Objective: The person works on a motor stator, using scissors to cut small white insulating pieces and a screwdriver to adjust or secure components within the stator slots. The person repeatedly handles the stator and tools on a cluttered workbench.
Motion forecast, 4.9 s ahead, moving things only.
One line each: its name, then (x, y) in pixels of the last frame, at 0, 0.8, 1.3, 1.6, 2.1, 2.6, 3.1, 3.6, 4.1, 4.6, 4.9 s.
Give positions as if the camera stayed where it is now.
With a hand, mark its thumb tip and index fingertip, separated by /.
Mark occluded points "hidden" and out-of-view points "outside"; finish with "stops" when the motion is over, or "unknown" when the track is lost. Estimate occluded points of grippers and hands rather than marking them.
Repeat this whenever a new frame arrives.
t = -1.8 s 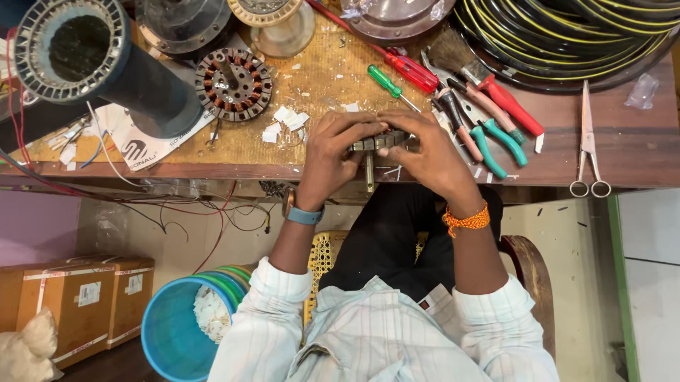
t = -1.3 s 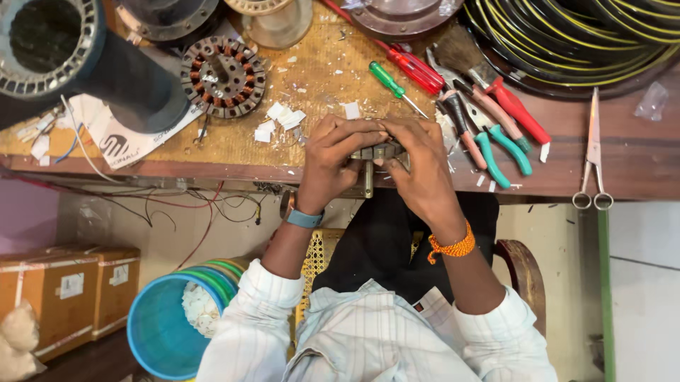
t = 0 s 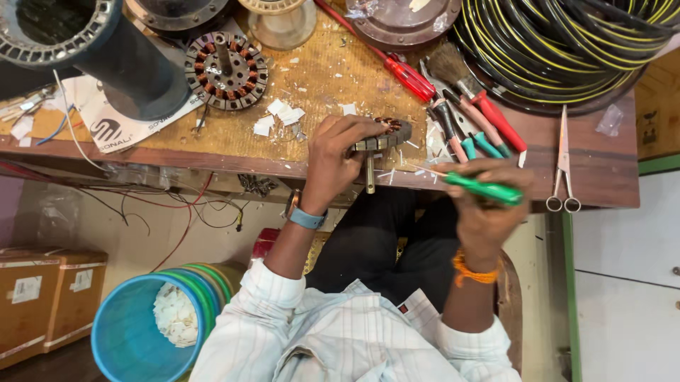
copper-wound motor stator with shaft: (378, 139) (377, 138) (376, 138) (375, 136) (372, 139) (372, 139) (365, 140) (370, 142) (370, 139) (358, 134) (356, 137)
green-handled screwdriver: (462, 183) (424, 169) (418, 163) (403, 174) (408, 173) (419, 177) (362, 84) stops
left hand: (362, 148)/(382, 126) (364, 151)/(382, 126) (363, 149)/(382, 126) (362, 149)/(379, 122) (358, 151)/(377, 128) (360, 151)/(376, 126) (363, 155)/(368, 125) (359, 156)/(365, 129) (362, 153)/(366, 126) (322, 148)/(301, 112) (257, 134)/(248, 119)
right hand: (453, 178)/(484, 174) (408, 166)/(426, 159) (404, 164)/(416, 155) (394, 170)/(397, 164) (398, 170)/(397, 162) (413, 176)/(411, 170) (404, 95)/(405, 70) (389, 156)/(377, 116) (388, 152)/(375, 109) (378, 145)/(375, 113) (371, 148)/(377, 110)

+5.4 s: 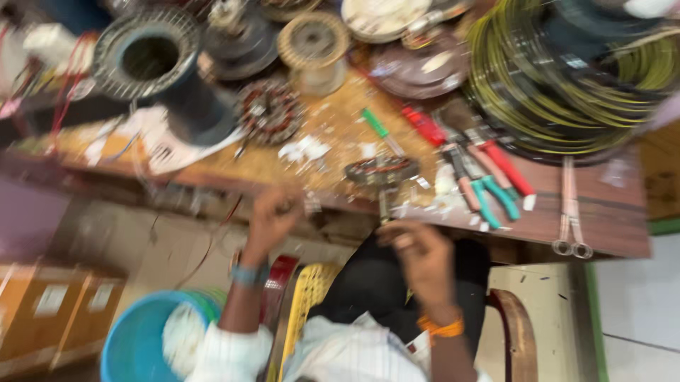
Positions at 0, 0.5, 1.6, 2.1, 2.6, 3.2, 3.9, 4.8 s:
steel scissors: (569, 209) (569, 209) (560, 221) (474, 304) (417, 303) (418, 300) (427, 313) (519, 295)
small white insulating paper piece: hidden (366, 269) hidden (423, 272) (420, 264) (420, 262) (417, 257) (445, 294)
left hand: (302, 207)/(302, 196) (359, 273)/(361, 264) (378, 265)/(384, 264) (421, 263)/(422, 262) (421, 257)/(420, 259) (419, 254)/(419, 257) (417, 249)/(419, 252) (447, 290)/(452, 286)
right hand: (398, 235)/(388, 230) (373, 274)/(371, 267) (558, 256)/(586, 243) (448, 336)/(443, 313) (406, 349)/(394, 324) (414, 357)/(399, 327) (420, 366)/(413, 354) (451, 300)/(461, 292)

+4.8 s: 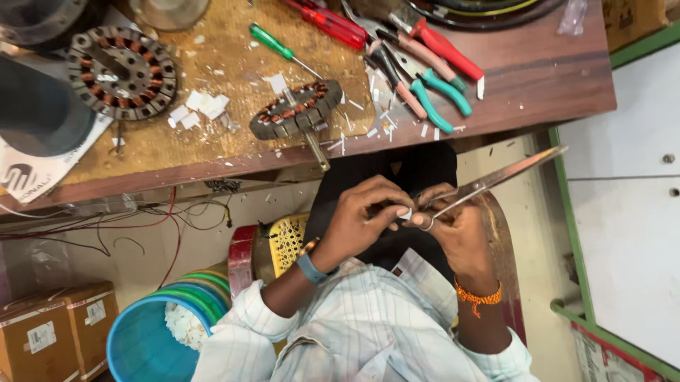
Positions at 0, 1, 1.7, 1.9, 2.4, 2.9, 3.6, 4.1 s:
steel scissors: (483, 187) (496, 207) (360, 211) (358, 207) (356, 202) (355, 199) (357, 200) (430, 190)
small white insulating paper piece: (405, 213) (400, 205) (341, 176) (340, 172) (339, 170) (337, 167) (336, 165) (336, 154)
left hand: (405, 210)/(410, 204) (394, 209)/(398, 198) (335, 170)/(336, 162) (333, 168)/(334, 161) (331, 166)/(333, 161) (331, 162)/(333, 160) (329, 158)/(333, 160) (324, 153)/(328, 148)
right hand: (413, 216)/(423, 203) (406, 208)/(420, 194) (370, 280)/(341, 234) (364, 264)/(338, 231) (366, 256)/(340, 227) (364, 259)/(346, 233) (369, 255)/(351, 233) (394, 250)/(373, 215)

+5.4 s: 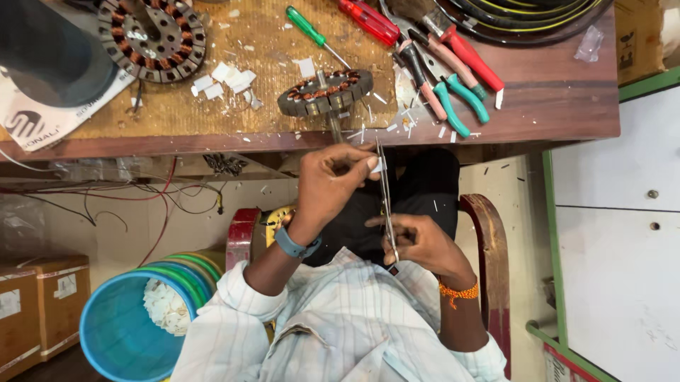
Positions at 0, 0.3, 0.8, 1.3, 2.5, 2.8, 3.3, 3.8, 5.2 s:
steel scissors: (386, 199) (385, 200) (384, 201) (557, 99) (524, 59) stops
small white insulating paper piece: (377, 164) (375, 164) (371, 162) (391, 160) (388, 162) (396, 167) (397, 171) (392, 165) (389, 159)
left hand: (371, 160)/(373, 157) (371, 158)/(373, 157) (367, 157)/(369, 158) (384, 157)/(384, 157) (384, 161)/(387, 159) (389, 166)/(388, 167) (389, 168)/(395, 167) (378, 170)/(381, 160) (381, 162)/(382, 154)
right hand: (383, 263)/(370, 225) (383, 264)/(370, 226) (382, 252)/(370, 235) (562, 150)/(566, 121) (466, 158)/(456, 125) (404, 169)/(404, 157) (404, 175)/(411, 169) (400, 167)/(402, 156) (394, 158)/(399, 150)

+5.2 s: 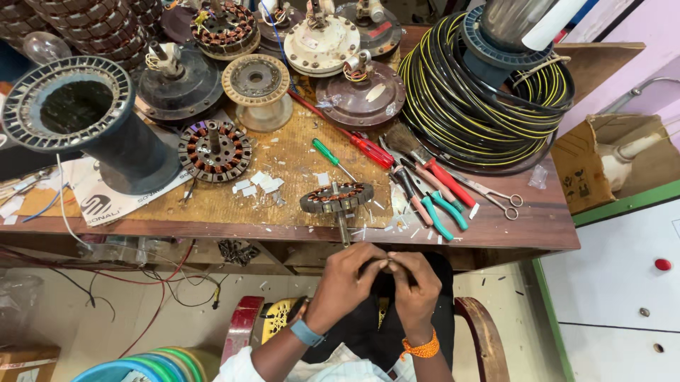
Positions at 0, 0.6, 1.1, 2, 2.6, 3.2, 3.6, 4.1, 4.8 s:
small white insulating paper piece: (388, 261) (389, 275) (390, 275) (381, 274) (385, 299) (393, 233) (362, 208) (353, 211) (357, 204)
left hand: (381, 262)/(382, 256) (385, 272)/(384, 273) (386, 278)/(383, 267) (379, 273)/(376, 262) (382, 301)/(376, 295) (340, 217)/(343, 175) (349, 211)/(333, 156) (345, 213)/(342, 184) (346, 209)/(345, 190)
right hand: (391, 262)/(396, 255) (392, 274)/(400, 274) (395, 276)/(396, 269) (382, 274)/(386, 271) (389, 298)/(391, 297) (402, 228)/(406, 225) (370, 202)/(370, 202) (358, 207)/(363, 207) (364, 202)/(368, 196)

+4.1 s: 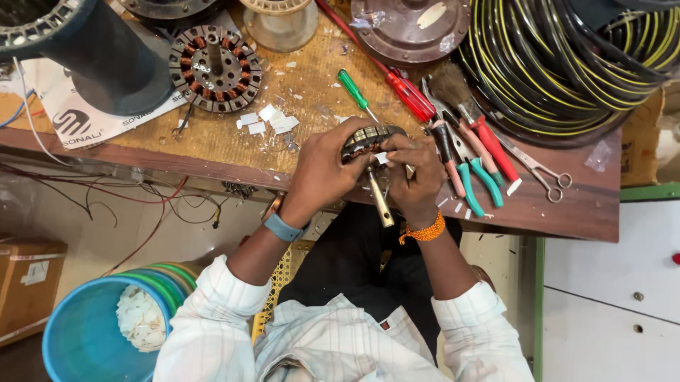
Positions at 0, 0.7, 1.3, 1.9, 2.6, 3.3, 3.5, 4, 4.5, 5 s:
copper-wound motor stator with shaft: (372, 143) (364, 143) (365, 146) (365, 145) (364, 148) (365, 148) (365, 148) (363, 148) (365, 151) (362, 157)
left hand: (371, 158)/(374, 121) (374, 155)/(378, 131) (372, 157)/(377, 134) (374, 158)/(376, 135) (373, 162)/(374, 137) (373, 162)/(375, 135) (372, 162)/(374, 136) (371, 160)/(374, 134) (372, 162)/(376, 133) (372, 171)/(376, 144)
right hand: (388, 153)/(396, 156) (397, 150)/(405, 145) (393, 156)/(391, 148) (392, 161)/(392, 150) (394, 159)/(391, 149) (396, 155)/(396, 146) (393, 154)/(394, 146) (390, 160)/(391, 150) (391, 160)/(388, 153) (389, 164)/(391, 160)

